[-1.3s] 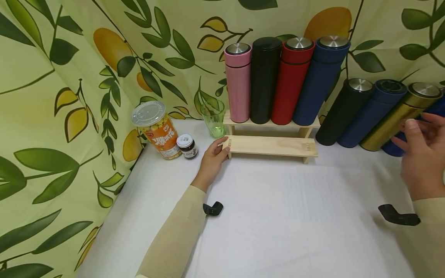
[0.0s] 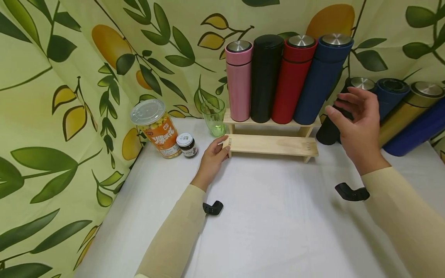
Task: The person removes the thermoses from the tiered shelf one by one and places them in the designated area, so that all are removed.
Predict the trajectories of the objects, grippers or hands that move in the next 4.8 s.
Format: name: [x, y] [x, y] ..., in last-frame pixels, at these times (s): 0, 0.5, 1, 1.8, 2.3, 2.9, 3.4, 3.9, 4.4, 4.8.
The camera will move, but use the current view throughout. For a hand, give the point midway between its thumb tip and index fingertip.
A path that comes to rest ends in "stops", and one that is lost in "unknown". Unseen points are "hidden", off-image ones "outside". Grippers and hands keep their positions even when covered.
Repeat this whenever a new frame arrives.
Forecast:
navy blue thermos with silver top: [321, 80] [321, 80] [322, 78] [326, 84] [335, 94] [352, 107] [357, 120] [356, 129] [353, 128] [351, 128]
right hand: [344, 97] [333, 88] [326, 83] [329, 88] [337, 101] [352, 115] [360, 126] [362, 132] [359, 130] [359, 130]

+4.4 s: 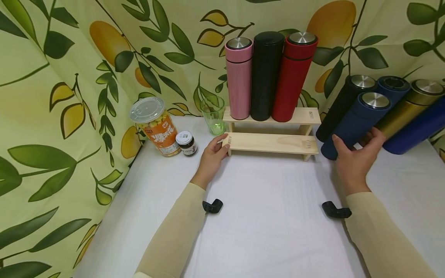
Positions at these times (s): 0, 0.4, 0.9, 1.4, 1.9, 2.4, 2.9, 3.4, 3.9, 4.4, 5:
red thermos: [293, 77] [293, 77] [293, 77] [293, 77] [293, 77] [293, 77] [293, 77] [293, 77] [293, 77] [293, 77] [301, 89]
right hand: [359, 129] [359, 128] [366, 131] [374, 129] [368, 121] [351, 104] [326, 97] [309, 91] [298, 82] [295, 79] [304, 92]

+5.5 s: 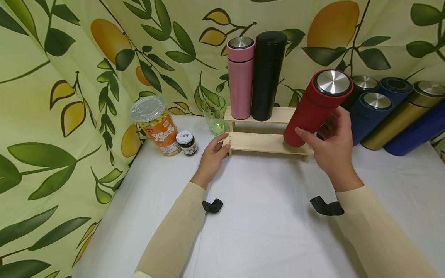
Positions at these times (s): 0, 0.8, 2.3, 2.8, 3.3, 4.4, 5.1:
red thermos: [315, 109] [350, 127] [410, 129] [401, 133] [391, 134] [386, 131] [388, 130]
right hand: [317, 115] [350, 135] [423, 131] [410, 136] [397, 136] [388, 138] [397, 136]

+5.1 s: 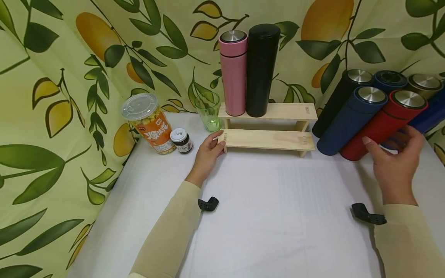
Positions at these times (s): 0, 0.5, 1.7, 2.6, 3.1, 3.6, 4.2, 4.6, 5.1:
right hand: [391, 130] [405, 124] [405, 119] [336, 110] [303, 93] [281, 86] [266, 76] stops

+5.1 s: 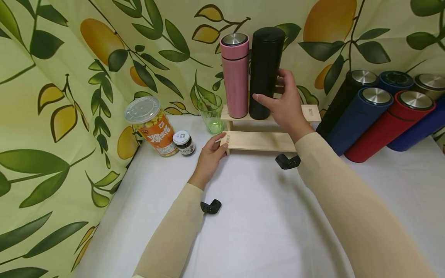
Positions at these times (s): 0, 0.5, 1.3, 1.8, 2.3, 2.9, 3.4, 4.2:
all-black thermos: [265, 73] [272, 80] [284, 102] [299, 116] [316, 127] [338, 136] [369, 143] [410, 144]
right hand: [266, 80] [272, 88] [284, 111] [298, 126] [316, 135] [337, 146] [365, 154] [416, 147]

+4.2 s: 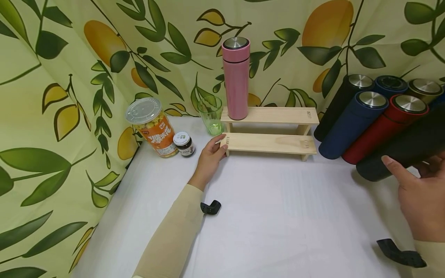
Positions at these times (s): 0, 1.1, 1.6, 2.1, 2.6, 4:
all-black thermos: [405, 146] [409, 143] [407, 139] [407, 140] [407, 138] [407, 135]
right hand: [410, 149] [419, 146] [418, 141] [419, 146] [417, 145] [417, 141]

